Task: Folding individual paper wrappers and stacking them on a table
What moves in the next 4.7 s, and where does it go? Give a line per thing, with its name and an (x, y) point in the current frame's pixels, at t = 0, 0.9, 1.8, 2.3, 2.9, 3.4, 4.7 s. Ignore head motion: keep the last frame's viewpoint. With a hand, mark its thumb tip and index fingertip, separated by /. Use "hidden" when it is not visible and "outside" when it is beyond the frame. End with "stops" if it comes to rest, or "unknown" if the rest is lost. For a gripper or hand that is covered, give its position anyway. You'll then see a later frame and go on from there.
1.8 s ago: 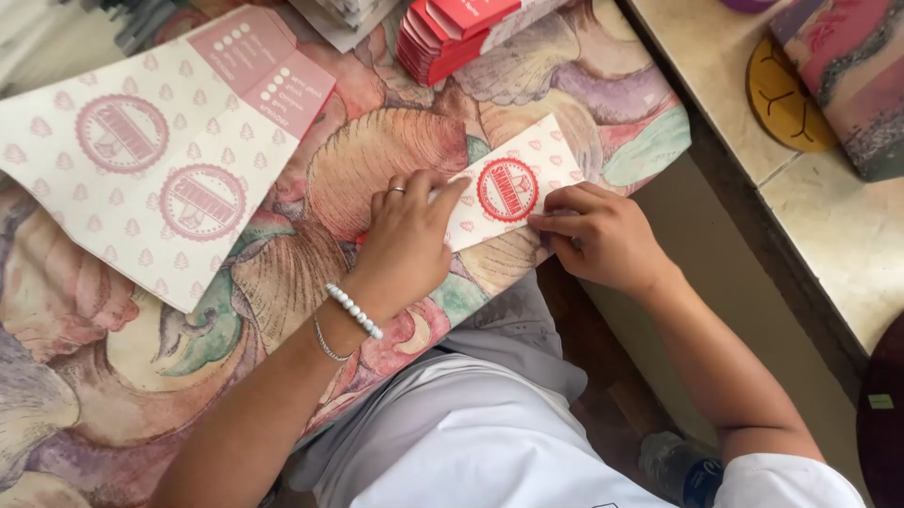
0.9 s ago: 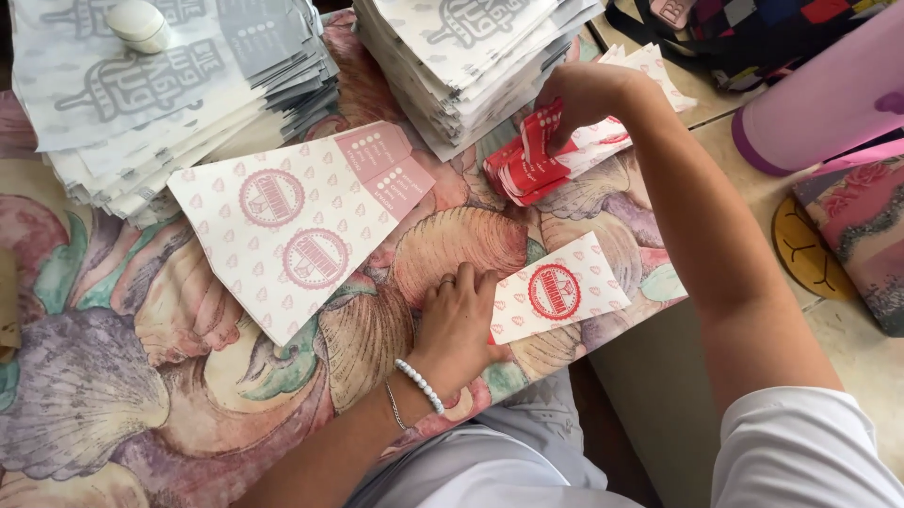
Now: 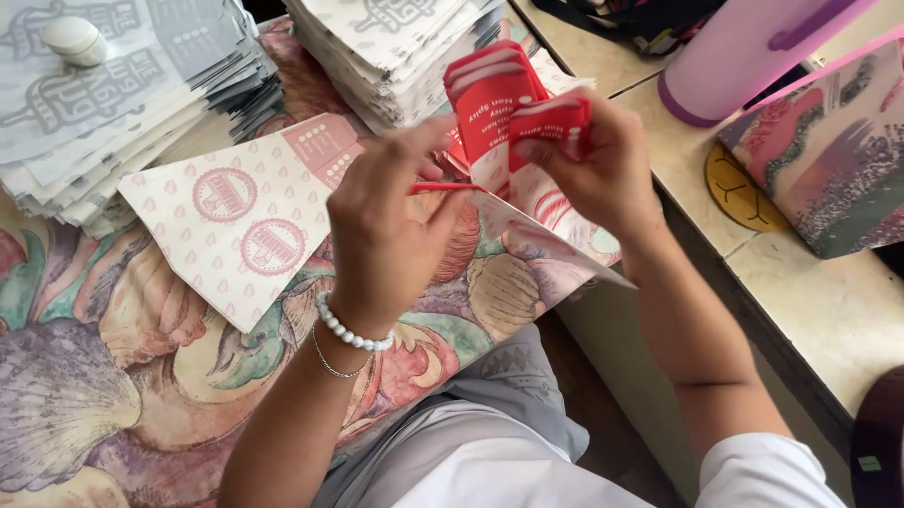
single folded red and white wrapper: (516, 226) (488, 223) hidden hidden hidden hidden hidden
bundle of folded red and white wrappers: (530, 162) (530, 189) (500, 190) (444, 246) (402, 238) (396, 234) (463, 184)
smaller bundle of folded red and white wrappers: (455, 148) (455, 148) (455, 148) (455, 148) (515, 107) (525, 101) hidden
left hand: (469, 182)/(447, 128) (516, 199)/(466, 144) (515, 203)/(491, 201) (436, 212)/(431, 167) (378, 205)/(374, 153) (367, 184)/(370, 150) (471, 251)/(386, 158)
right hand: (516, 144)/(524, 121) (511, 217)/(544, 102) (517, 217)/(523, 168) (471, 244)/(468, 197) (504, 166)/(449, 116) (493, 154)/(463, 111) (464, 229)/(462, 146)

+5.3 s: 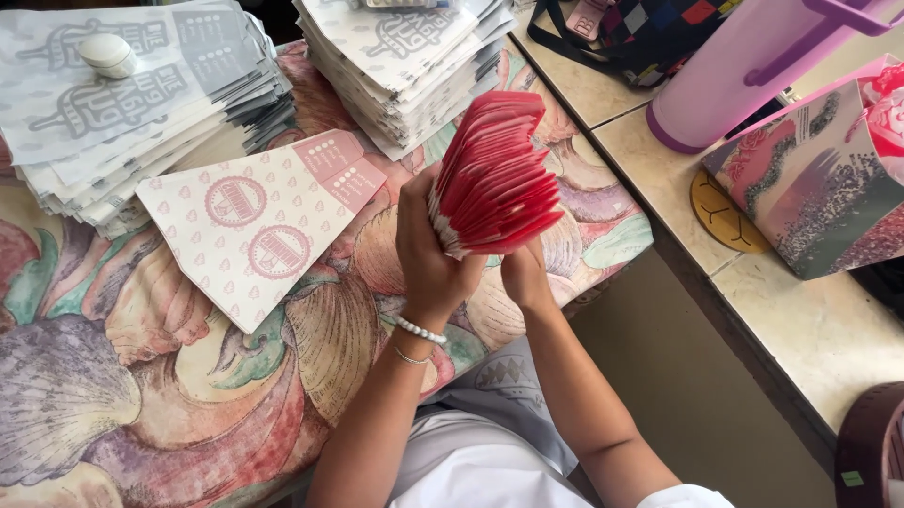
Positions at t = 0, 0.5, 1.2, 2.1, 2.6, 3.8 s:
bundle of folded red and white wrappers: (483, 198) (500, 217) (501, 217) (511, 217) (514, 217) (484, 248)
left hand: (480, 221)/(444, 162) (487, 238)/(454, 176) (505, 235)/(452, 183) (482, 221)/(464, 226) (499, 230)/(445, 211) (542, 315)/(511, 255)
right hand: (489, 217)/(472, 200) (487, 224)/(472, 209) (524, 272)/(512, 259) (537, 289)/(523, 275) (506, 245)/(491, 230) (519, 233)/(491, 220)

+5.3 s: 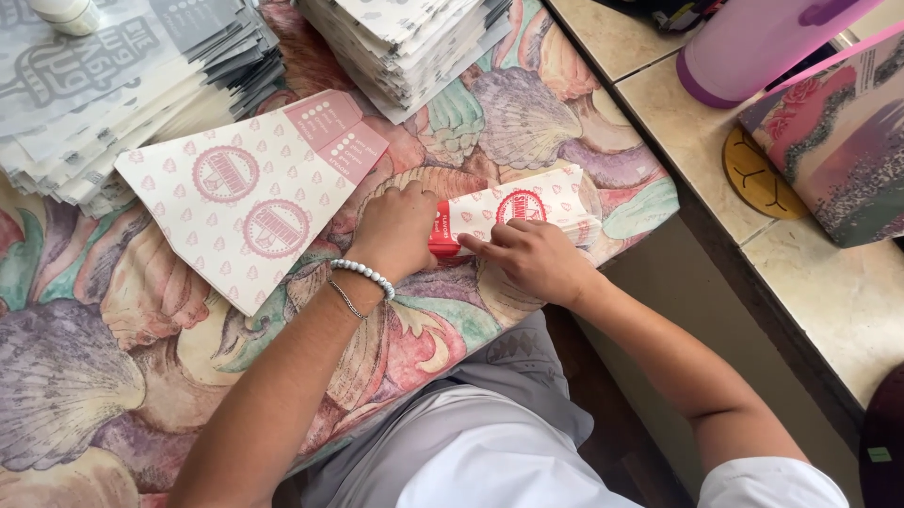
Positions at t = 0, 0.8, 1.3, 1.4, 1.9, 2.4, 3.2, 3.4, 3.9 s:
bundle of folded red and white wrappers: (497, 214) (492, 219) (490, 218) (491, 217) (491, 216) (494, 220) (491, 190) (536, 111) (534, 145)
left hand: (428, 263)/(425, 213) (438, 265)/(465, 242) (438, 270)/(469, 245) (441, 271)/(469, 248) (443, 273)/(471, 249) (447, 274)/(472, 251) (462, 286)/(491, 228) (495, 230)/(370, 139) (563, 182)/(503, 151)
right hand: (490, 250)/(467, 241) (543, 240)/(532, 223) (550, 247)/(506, 240) (547, 249)/(498, 242) (531, 252)/(506, 216) (481, 209)/(462, 191) (514, 179)/(494, 157) (576, 117)/(574, 109) (545, 185)/(534, 148)

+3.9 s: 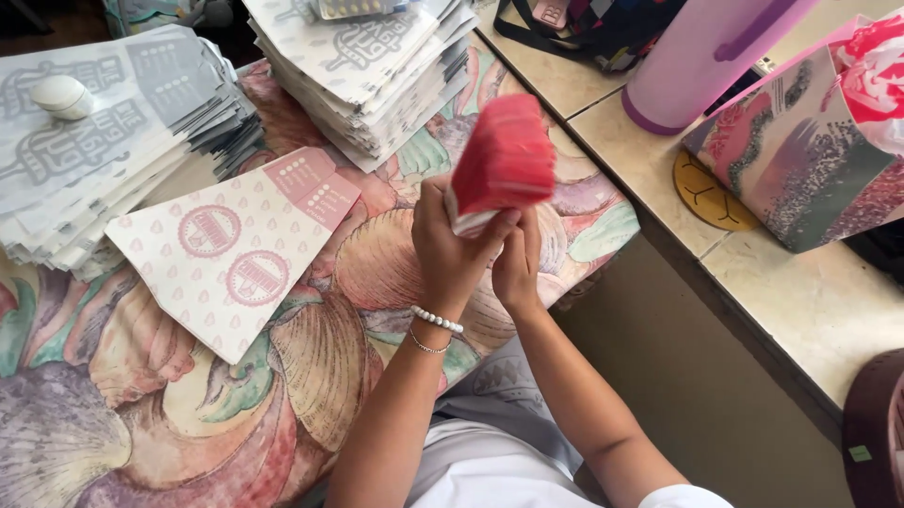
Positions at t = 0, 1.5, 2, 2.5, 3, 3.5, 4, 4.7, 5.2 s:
bundle of folded red and white wrappers: (494, 183) (501, 198) (502, 203) (506, 200) (496, 189) (479, 177) (477, 168) stops
left hand: (520, 215)/(466, 191) (508, 218)/(496, 195) (511, 212)/(499, 200) (531, 222)/(486, 209) (512, 221)/(471, 215) (453, 244)/(428, 232) (441, 199)/(433, 168) (443, 208)/(424, 168) (452, 215)/(425, 167)
right hand: (510, 219)/(498, 186) (525, 203)/(505, 197) (537, 193)/(521, 189) (532, 210)/(484, 181) (508, 234)/(501, 199) (493, 150)/(475, 150) (527, 187)/(457, 132) (524, 179)/(472, 140) (526, 176)/(474, 137)

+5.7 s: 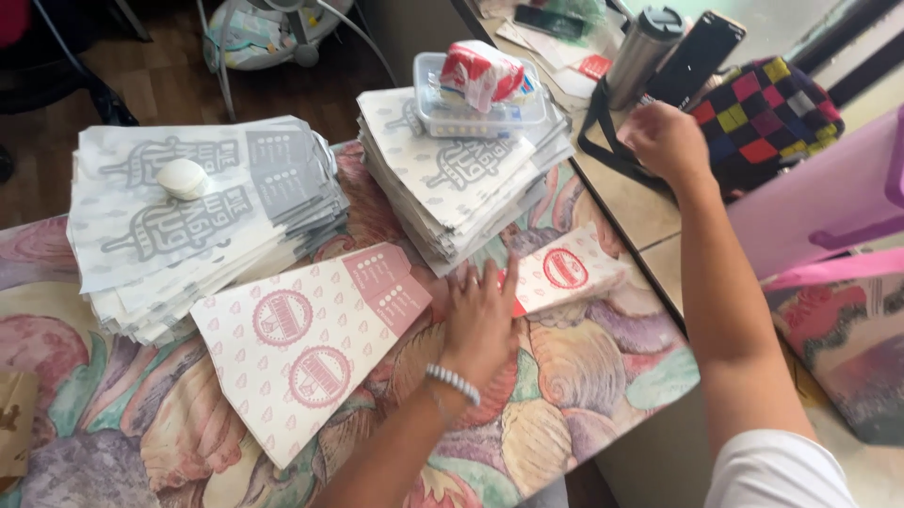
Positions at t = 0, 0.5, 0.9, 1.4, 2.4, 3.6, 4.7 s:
thin batch of unfolded pink-printed wrappers: hidden hidden hidden (303, 342) (310, 348) (303, 365) (440, 431)
left hand: (511, 325)/(510, 254) (367, 405)/(354, 377) (333, 411)/(331, 381) (309, 427)/(261, 424) (275, 423)/(242, 420) (272, 424)/(271, 429) (394, 401)/(394, 396)
right hand: (628, 136)/(632, 117) (682, 111)/(719, 69) (623, 178)/(612, 167) (350, 404)/(326, 389) (312, 432)/(315, 411) (315, 407)/(317, 395) outside/(407, 497)

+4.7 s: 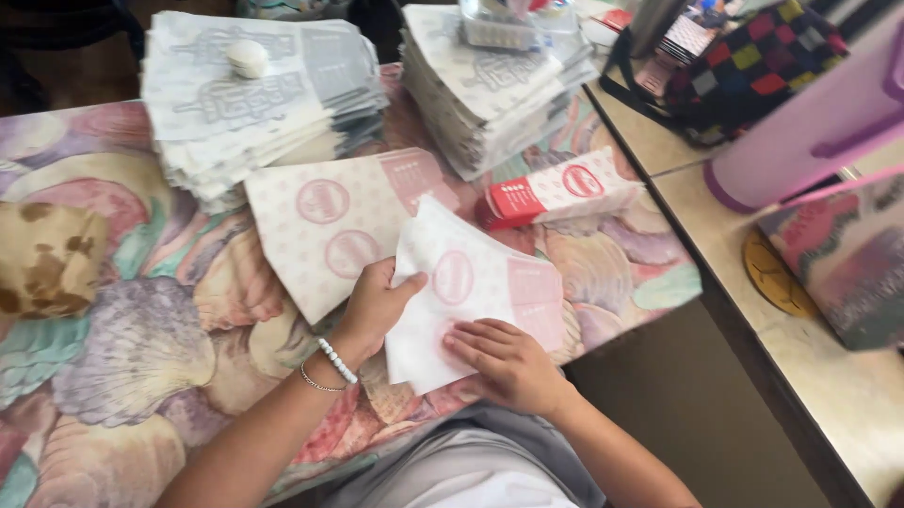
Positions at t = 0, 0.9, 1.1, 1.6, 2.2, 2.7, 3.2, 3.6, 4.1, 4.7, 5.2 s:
thin batch of unfolded pink-printed wrappers: (473, 296) (510, 279) (511, 272) (511, 289) (508, 270) (515, 275) (507, 274) (505, 296) (500, 352) stops
left hand: (432, 271)/(430, 272) (442, 273)/(438, 269) (441, 268)/(436, 264) (448, 278)/(446, 276) (442, 265)/(440, 256) (443, 276)/(435, 251) (442, 280)/(435, 250) (440, 314)/(442, 296) (445, 286)/(448, 283) (435, 287)/(439, 288) (431, 294)/(437, 294)
right hand: (444, 389)/(444, 344) (582, 296)/(638, 257) (581, 294)/(631, 260) (570, 301)/(598, 266) (566, 307)/(590, 280) (597, 292)/(670, 271) (548, 246)/(548, 240) (549, 248)/(549, 248) (491, 284)/(493, 288) (488, 287)/(490, 292) (507, 288)/(492, 293)

